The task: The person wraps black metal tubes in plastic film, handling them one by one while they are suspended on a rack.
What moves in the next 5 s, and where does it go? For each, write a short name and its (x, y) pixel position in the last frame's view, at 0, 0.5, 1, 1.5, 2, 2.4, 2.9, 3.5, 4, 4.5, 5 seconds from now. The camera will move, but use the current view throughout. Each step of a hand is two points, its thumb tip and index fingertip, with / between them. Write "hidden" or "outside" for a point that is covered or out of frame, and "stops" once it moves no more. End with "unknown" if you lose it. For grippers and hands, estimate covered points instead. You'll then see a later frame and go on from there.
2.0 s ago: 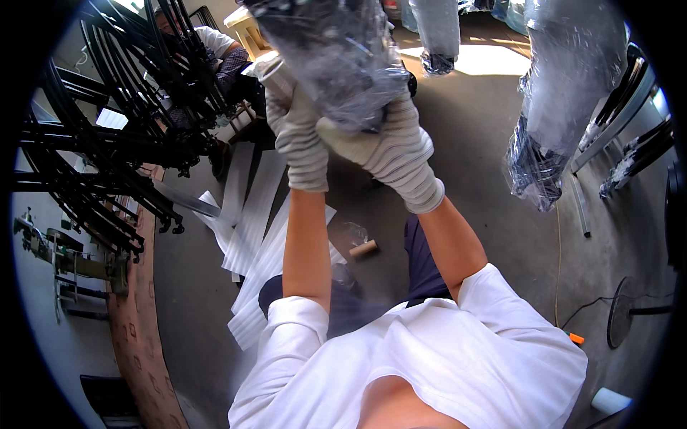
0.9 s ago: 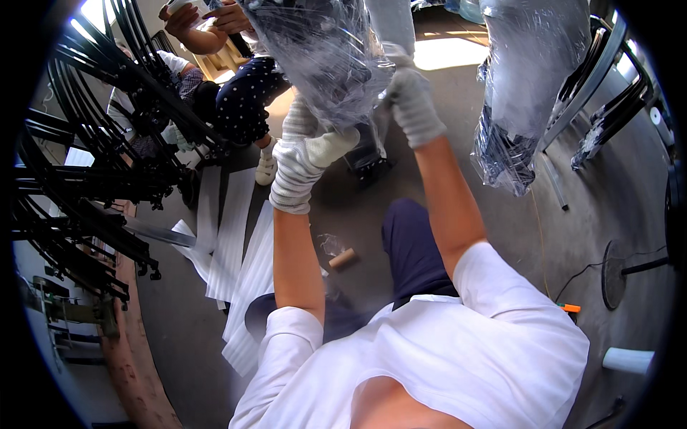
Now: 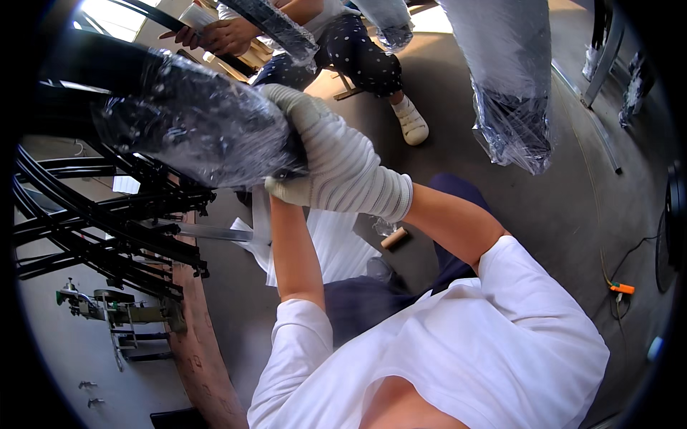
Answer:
roll of clear plastic film on cardboard core: (301, 124) (346, 159) (408, 179) (370, 86) (359, 158) (351, 215) (454, 204) (374, 137) (333, 109) hidden hidden
bundle of curved black metal tubes with film-wrapped end: (177, 116) (266, 78) (270, 85) (278, 75) (268, 115) (340, 51) (387, 37) (395, 42) (356, 79) (233, 96) (205, 131)
left hand: (303, 138)/(292, 122) (360, 181)/(344, 158) (353, 138)/(336, 115) (370, 138)/(354, 109) (327, 152)/(326, 143) (374, 208)/(350, 195) (436, 222)/(423, 188) (412, 153)/(384, 96) (383, 172)/(324, 151) (375, 166)/(313, 156) (358, 172)/(319, 144)
right hand: (280, 168)/(274, 87) (340, 181)/(345, 118) (373, 195)/(389, 157) (372, 95)/(354, 81) (302, 122)/(286, 121) (372, 88)/(357, 95) (434, 225)/(435, 171) (433, 92)/(425, 82) (367, 112)/(356, 109) (349, 127)/(328, 125) (333, 138)/(318, 135)

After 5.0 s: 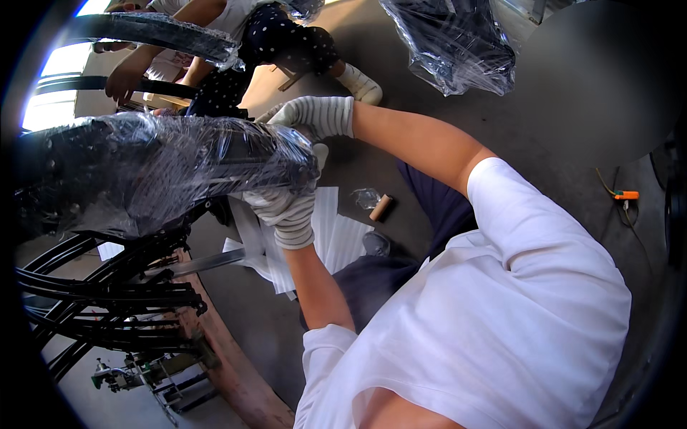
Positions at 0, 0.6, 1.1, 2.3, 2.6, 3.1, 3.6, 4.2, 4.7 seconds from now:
roll of clear plastic film on cardboard core: hidden hidden hidden (276, 126) (313, 147) (329, 153) (286, 187) (301, 217) (202, 230)
bundle of curved black metal tubes with film-wrapped end: (145, 174) (155, 138) (146, 147) (253, 50) (285, 38) (247, 48) (172, 154) (147, 192) (162, 177)
left hand: (310, 156)/(257, 143) (262, 160)/(250, 143) (256, 165)/(246, 154) (280, 125)/(280, 114) (331, 134)/(311, 125) (350, 150)/(336, 133) (257, 211)/(269, 180) (324, 210)/(272, 202) (216, 231)/(197, 225)
right hand: (272, 131)/(257, 133) (295, 104)/(285, 106) (296, 120)/(287, 113) (304, 157)/(281, 114) (330, 121)/(306, 95) (304, 137)/(293, 108) (264, 105)/(255, 131) (244, 130)/(235, 143) (254, 131)/(237, 143)

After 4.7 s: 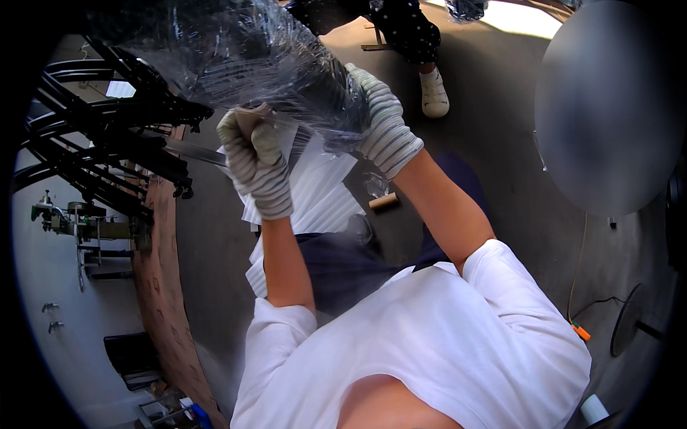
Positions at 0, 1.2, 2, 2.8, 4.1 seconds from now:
roll of clear plastic film on cardboard core: (252, 121) hidden (396, 26) (377, 64) (456, 69)
bundle of curved black metal tubes with film-wrapped end: (236, 48) (265, 35) (298, 2) (167, 16) outside
left hand: (271, 132)/(246, 113) (331, 82)/(323, 67) (361, 82)/(368, 59) (352, 139)/(319, 70) (446, 85)/(421, 45)
right hand: (351, 68)/(328, 67) (382, 7)/(361, 9) (375, 44)/(384, 27) (371, 101)/(357, 74) (442, 63)/(434, 41)

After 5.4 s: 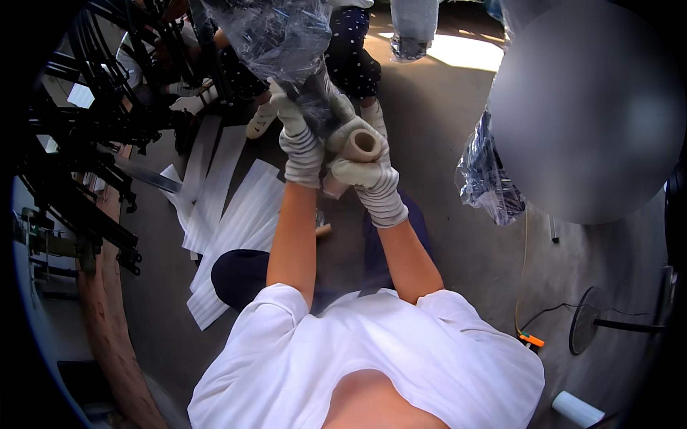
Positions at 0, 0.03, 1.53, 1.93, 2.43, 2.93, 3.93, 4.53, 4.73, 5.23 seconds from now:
roll of clear plastic film on cardboard core: (353, 158) (355, 155) (325, 193) (254, 177) (178, 205) (160, 259) (148, 360) (143, 360) (141, 359) (137, 359)
bundle of curved black metal tubes with film-wrapped end: (277, 34) (277, 35) (295, 11) stops
left hand: (261, 101)/(310, 72) (266, 104)/(311, 76) (302, 233)/(303, 223) (248, 192)/(241, 169) (207, 221)/(180, 191) (148, 357)/(147, 353) (164, 383)/(155, 395) (219, 385)/(206, 389) (216, 383)/(201, 388) (160, 387)/(125, 376)
right hand: (352, 158)/(353, 137) (344, 163)/(345, 141) (314, 189)/(309, 179) (232, 193)/(232, 165) (152, 243)/(152, 205) (216, 373)/(221, 367) (277, 409)/(282, 411) (289, 398)/(293, 403) (292, 398)/(294, 404) (284, 387)/(288, 394)

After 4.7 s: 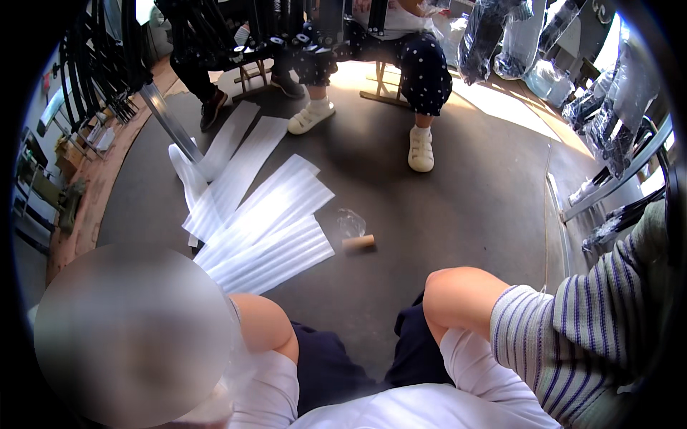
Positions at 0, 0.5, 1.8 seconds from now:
roll of clear plastic film on cardboard core: (94, 344) (77, 334) (326, 47)
right hand: (572, 353)/(604, 335) (613, 290)/(642, 260) (306, 101)/(323, 19)

